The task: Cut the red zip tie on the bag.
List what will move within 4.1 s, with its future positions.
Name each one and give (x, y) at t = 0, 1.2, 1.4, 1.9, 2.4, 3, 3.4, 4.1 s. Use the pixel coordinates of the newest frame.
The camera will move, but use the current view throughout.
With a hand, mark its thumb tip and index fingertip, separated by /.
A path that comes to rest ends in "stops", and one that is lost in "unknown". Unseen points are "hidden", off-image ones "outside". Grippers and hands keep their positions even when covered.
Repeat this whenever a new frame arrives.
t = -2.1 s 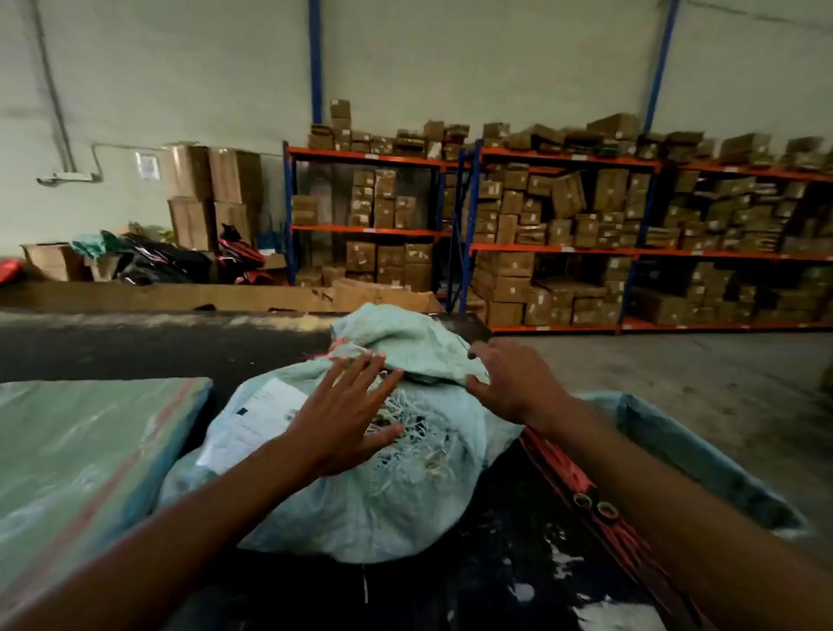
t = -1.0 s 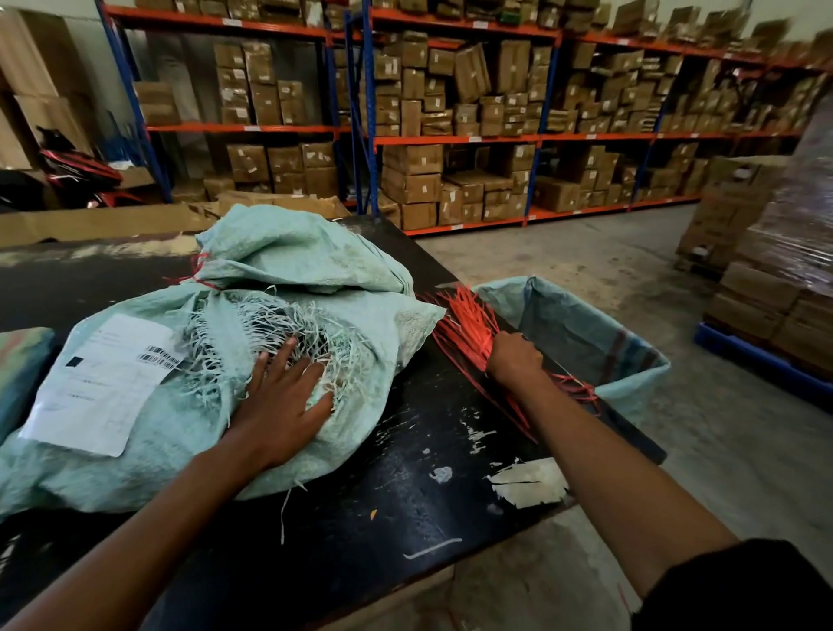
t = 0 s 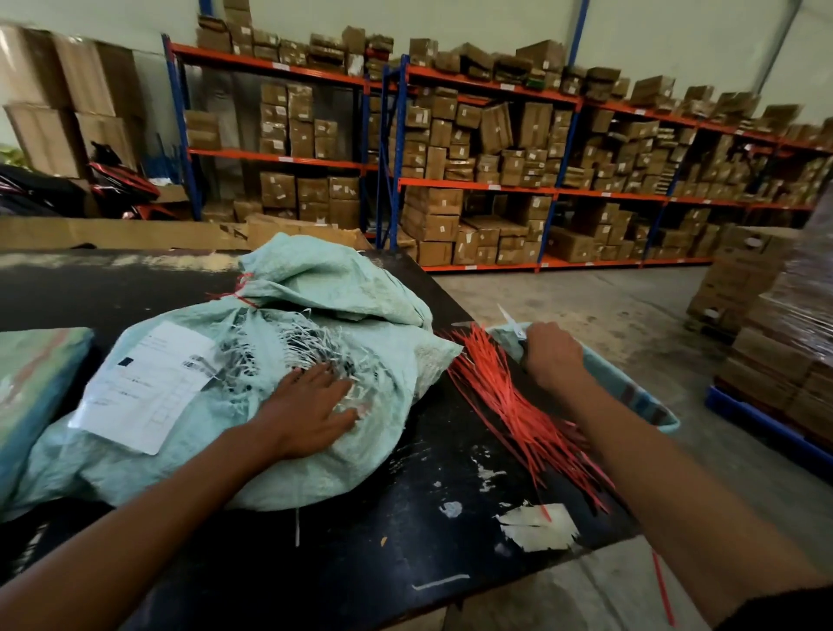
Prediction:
black-handled scissors: (514, 332) (242, 272) (225, 268) (203, 275) (197, 281) (211, 288) (385, 292) (488, 403)
red zip tie: (238, 289) (222, 271) (216, 264) (207, 254) (190, 253) (190, 260) (244, 284) (244, 294)
left hand: (357, 406)/(354, 375) (219, 276)/(220, 281) (214, 266)/(213, 271) (205, 256)/(207, 259) (188, 257)/(192, 265) (188, 263)/(194, 270) (245, 291)/(244, 291) (243, 297)/(240, 301)
right hand: (531, 347)/(535, 347) (238, 271)/(234, 302) (229, 263)/(224, 313) (203, 269)/(208, 313) (193, 278)/(205, 309) (215, 282)/(218, 315) (380, 299)/(382, 309) (487, 406)/(500, 396)

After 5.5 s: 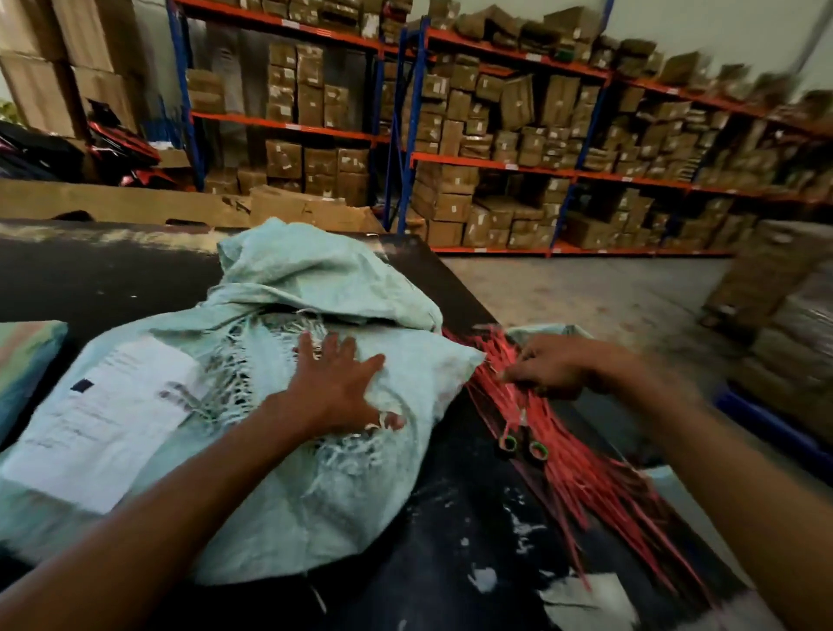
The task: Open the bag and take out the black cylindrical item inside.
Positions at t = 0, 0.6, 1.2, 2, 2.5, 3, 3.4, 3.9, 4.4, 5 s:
light green woven sack: (254, 397) (254, 397) (295, 376) (288, 333) (295, 278) (287, 320) (321, 341) (329, 310) (329, 363) (325, 348)
left hand: (403, 415)/(382, 352) (411, 412)/(377, 362) (254, 286)/(250, 244) (216, 204)/(187, 172) unknown
right hand: (496, 370)/(538, 388) (539, 468)/(570, 462) (375, 311)/(378, 280) (302, 236)/(307, 245) (313, 107)/(318, 117) (379, 187)/(391, 207) (375, 272)/(397, 246) (511, 175)/(502, 176) (451, 280)/(456, 284) (511, 254)/(505, 247)

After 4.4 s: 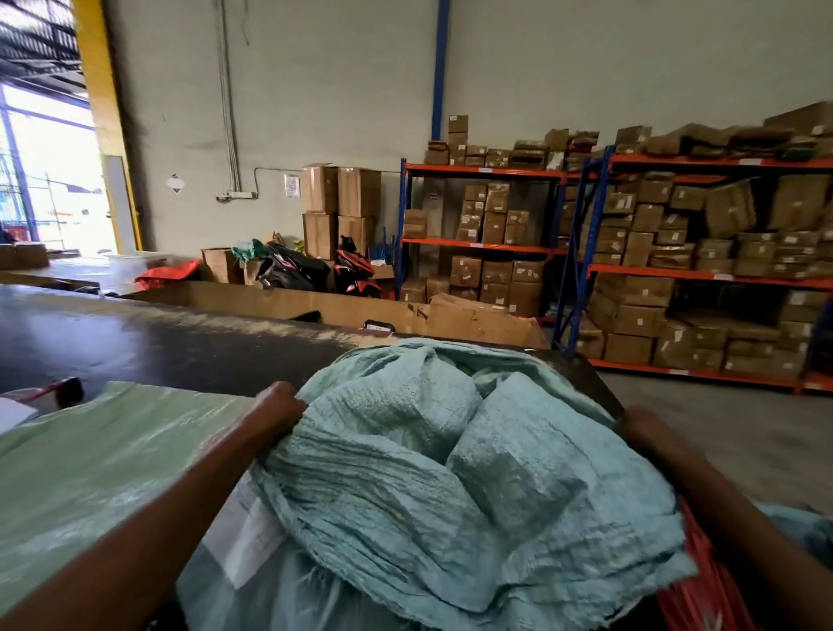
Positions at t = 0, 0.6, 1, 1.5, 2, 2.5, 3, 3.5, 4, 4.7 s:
light green woven sack: (449, 494) (445, 478) (474, 471) (460, 502) (452, 514) (433, 501) (387, 527) (397, 500) (389, 512) (382, 519)
left hand: (310, 405)/(300, 415) (287, 395)/(280, 363) (320, 309)/(342, 316) (250, 388)/(238, 397) (225, 358)/(255, 365) (277, 369)/(279, 367) (265, 402)/(273, 376) (252, 357)/(258, 362) (251, 387)/(244, 356) (247, 399)/(247, 402)
right hand: (602, 427)/(611, 431) (691, 408)/(682, 397) (668, 344)/(644, 357) (736, 407)/(748, 413) (808, 370)/(784, 375) (676, 382)/(675, 389) (707, 427)/(746, 406) (655, 378)/(648, 393) (691, 431)/(708, 415) (646, 455)/(673, 438)

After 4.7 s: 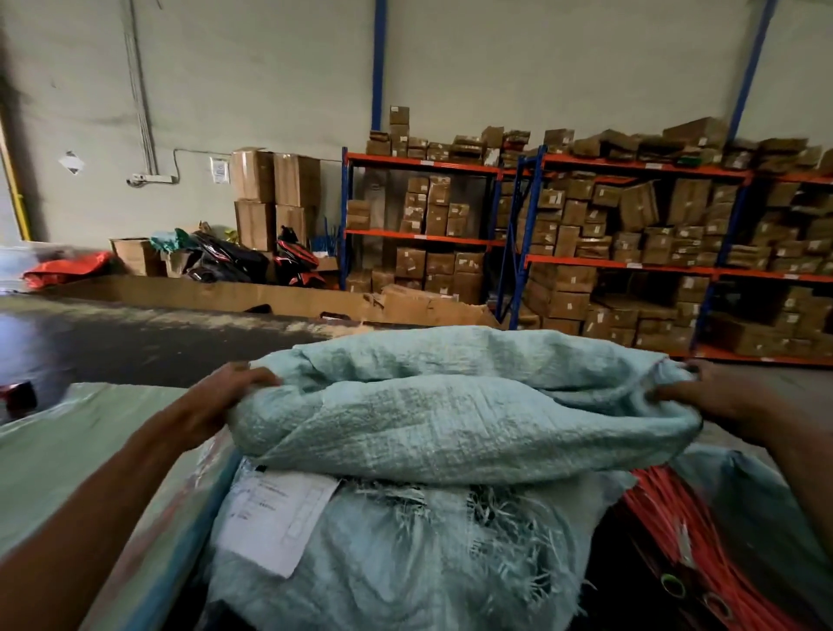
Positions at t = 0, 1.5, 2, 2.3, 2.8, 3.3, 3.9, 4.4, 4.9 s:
light green woven sack: (436, 475) (425, 488) (417, 476) (409, 485) (396, 500) (417, 359) (425, 391) (431, 406) (406, 388)
left hand: (286, 381)/(279, 385) (244, 399)/(263, 402) (276, 390)/(290, 390) unknown
right hand: (638, 400)/(653, 386) (592, 382)/(590, 385) unknown

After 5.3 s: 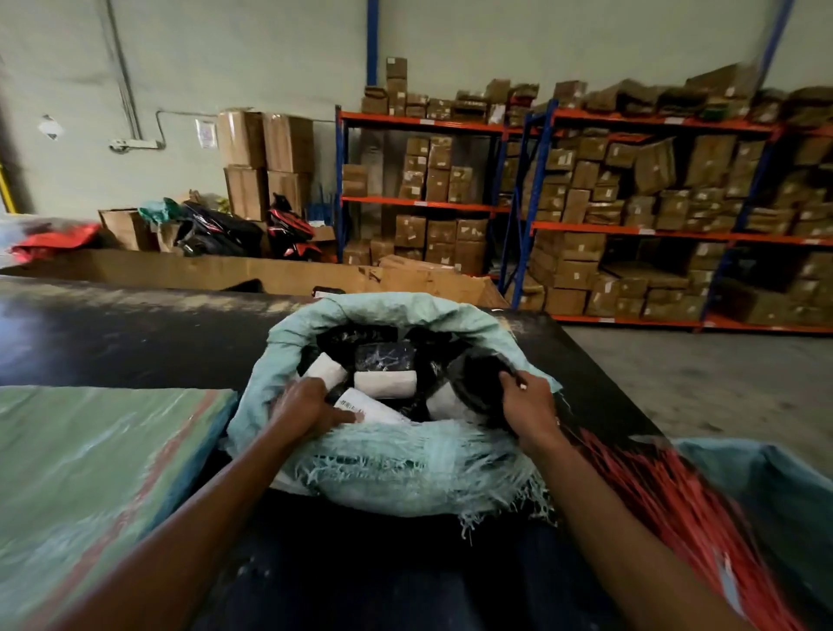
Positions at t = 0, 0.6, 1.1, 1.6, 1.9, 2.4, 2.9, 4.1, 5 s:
black wrapped cylinder with white label: (466, 390) outside outside outside outside outside stops
black wrapped cylinder with white label: (367, 410) (580, 473) (658, 608) hidden hidden hidden hidden hidden hidden
black wrapped cylinder with white label: (385, 370) (385, 370) (385, 370) (393, 376) (377, 382) (437, 352) (583, 561) hidden hidden
black wrapped cylinder with white label: (323, 372) (323, 372) (323, 372) (323, 372) (328, 392) (356, 369) (502, 450) hidden hidden
black wrapped cylinder with white label: hidden hidden hidden hidden hidden hidden hidden (380, 395) (345, 410)
left hand: (364, 414)/(326, 410) (588, 468)/(577, 430) (639, 561)/(648, 515) (353, 396)/(345, 399) (317, 405)/(329, 365) (339, 379)/(344, 340) (499, 474)/(464, 420) (346, 401)/(341, 406) (286, 406)/(269, 391)
right hand: (502, 369)/(498, 379) (720, 546)/(717, 562) (758, 570)/(787, 624) (408, 359)/(405, 360) (394, 393)/(362, 336) (439, 373)/(463, 355) (596, 586)/(620, 549) (378, 375)/(380, 374) (345, 402)/(327, 371)

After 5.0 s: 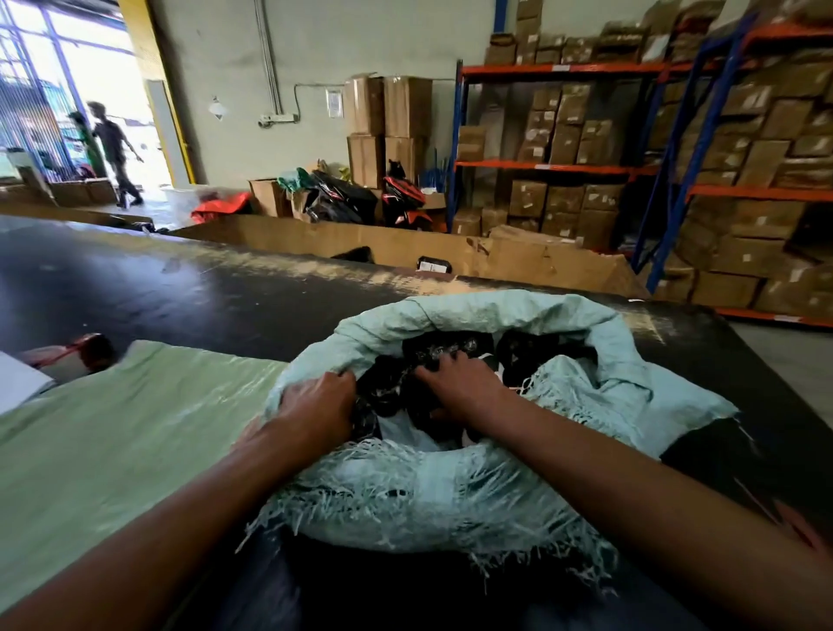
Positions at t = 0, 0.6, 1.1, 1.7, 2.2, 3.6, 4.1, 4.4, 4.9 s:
light green woven sack: (475, 429) (475, 429) (475, 429) (475, 429) (475, 429) (511, 453) (517, 461) stops
black wrapped cylinder with white label: (436, 406) (545, 393) (600, 397) (658, 545) outside outside hidden hidden hidden
black wrapped cylinder with white label: (442, 349) (455, 349) (462, 353) (461, 508) outside hidden hidden hidden hidden
black wrapped cylinder with white label: hidden (559, 392) (559, 392) (559, 392) (559, 392) (559, 392) (587, 387) (582, 384) (510, 345)
black wrapped cylinder with white label: hidden hidden hidden hidden hidden (628, 430) (620, 457) (625, 449) (605, 377)
left hand: (367, 406)/(350, 385) (430, 362)/(424, 357) (482, 337)/(488, 327) (482, 364)/(507, 355) outside (478, 518)/(486, 492) (550, 392)/(564, 382) (550, 375)/(560, 366) (476, 281)/(468, 292)
right hand: (435, 406)/(417, 365) (581, 360)/(550, 323) (666, 374)/(646, 351) (805, 538)/(743, 521) outside (640, 409)/(647, 395) (658, 417)/(654, 404) (667, 398)/(659, 386) (669, 355)/(652, 354)

